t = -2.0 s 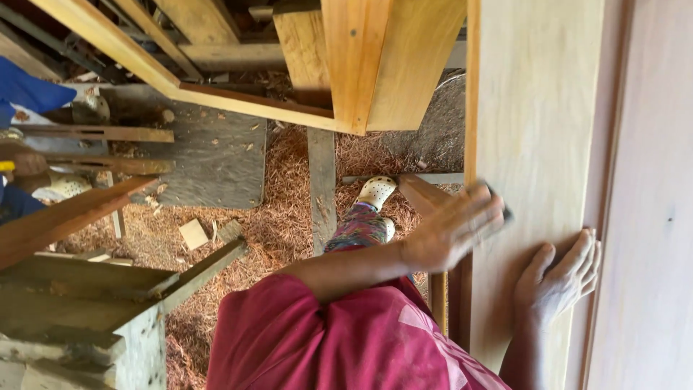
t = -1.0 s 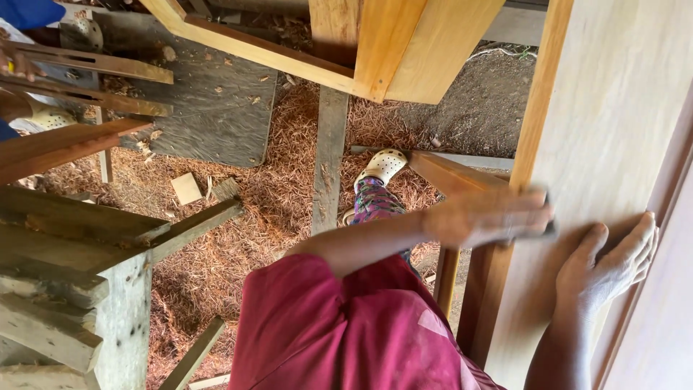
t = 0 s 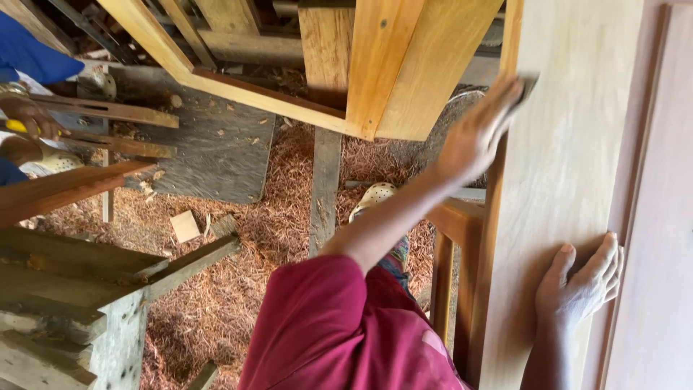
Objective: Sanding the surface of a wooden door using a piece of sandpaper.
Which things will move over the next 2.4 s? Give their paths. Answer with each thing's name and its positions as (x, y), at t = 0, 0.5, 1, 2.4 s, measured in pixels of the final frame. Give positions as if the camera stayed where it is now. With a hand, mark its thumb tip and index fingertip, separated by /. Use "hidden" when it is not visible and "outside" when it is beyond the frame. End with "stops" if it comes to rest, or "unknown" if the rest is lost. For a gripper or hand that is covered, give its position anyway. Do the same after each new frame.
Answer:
dark piece of sandpaper: (523, 88) (522, 4) outside outside
left hand: (500, 119)/(520, 92) (517, 21)/outside outside outside
right hand: (569, 248)/(615, 238) (577, 223)/(630, 208) (584, 220)/(632, 211) (600, 209)/(648, 197)

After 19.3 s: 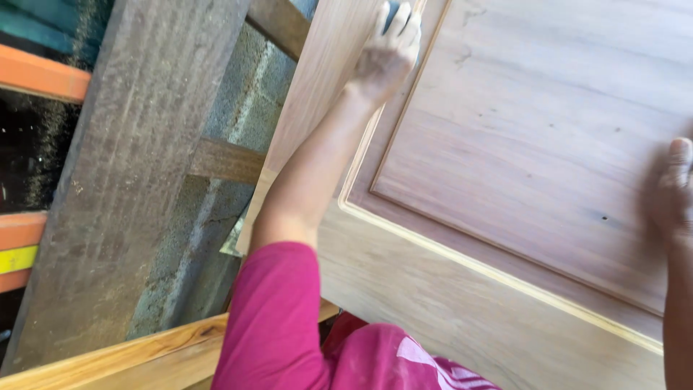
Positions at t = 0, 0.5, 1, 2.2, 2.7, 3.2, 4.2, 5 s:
dark piece of sandpaper: (394, 16) (368, 154) (456, 66) (630, 92) (604, 82) (419, 141) (474, 6) (473, 22)
left hand: (404, 38)/(418, 19) (373, 156)/(385, 147) (454, 69)/(472, 52) (623, 95)/(648, 79) (570, 75)/(590, 58) (413, 143)/(427, 123) (471, 6)/outside (470, 25)/outside
right hand: (654, 160)/(668, 157) (683, 142)/(678, 136) outside outside outside (690, 145)/outside (691, 149)/outside outside

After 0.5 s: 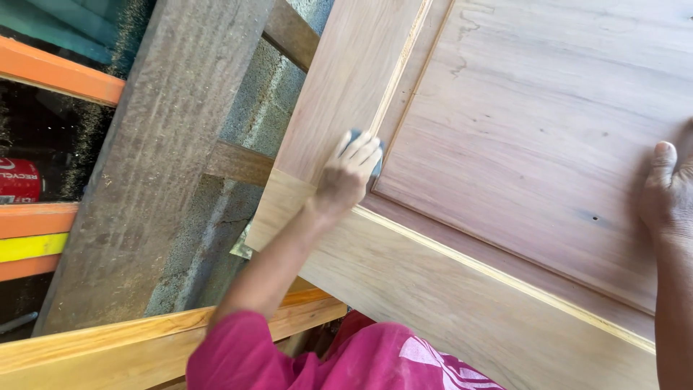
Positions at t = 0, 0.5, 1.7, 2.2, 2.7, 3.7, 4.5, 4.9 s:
dark piece of sandpaper: (365, 152) (449, 77) (607, 100) (582, 91) (413, 142) (466, 25) (465, 38) outside
left hand: (370, 154)/(381, 145) (447, 79)/(463, 64) (601, 103)/(622, 88) (551, 85)/(568, 69) (407, 144)/(420, 125) (463, 25)/(481, 3) (462, 41)/(468, 16) outside
right hand: (665, 150)/(662, 146) (664, 148)/outside (674, 148)/outside (669, 149)/outside (671, 153)/outside (665, 153)/outside (673, 157)/outside (683, 161)/outside

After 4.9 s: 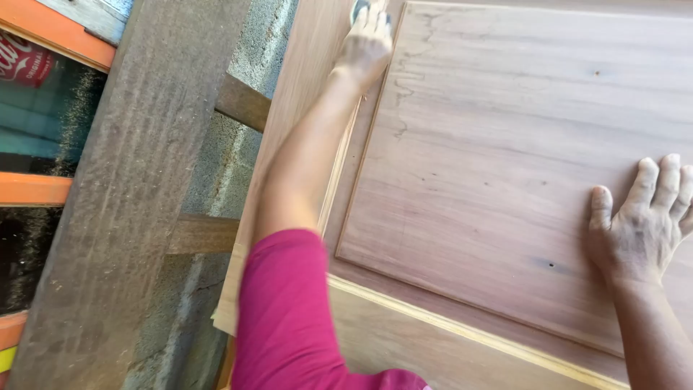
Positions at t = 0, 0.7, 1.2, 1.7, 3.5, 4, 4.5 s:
dark piece of sandpaper: (367, 15) (373, 30) (353, 113) (357, 53) (381, 10) (392, 116) (404, 40)
left hand: (377, 44)/(381, 28) (369, 52)/(377, 48) (355, 139)/(358, 133) (367, 80)/(368, 77) (389, 37)/(392, 30) (387, 124)/(397, 98) (407, 45)/(417, 23)
right hand: (598, 189)/(650, 164) (611, 191)/(663, 166) (609, 192)/(664, 168) (606, 189)/(660, 162) unknown

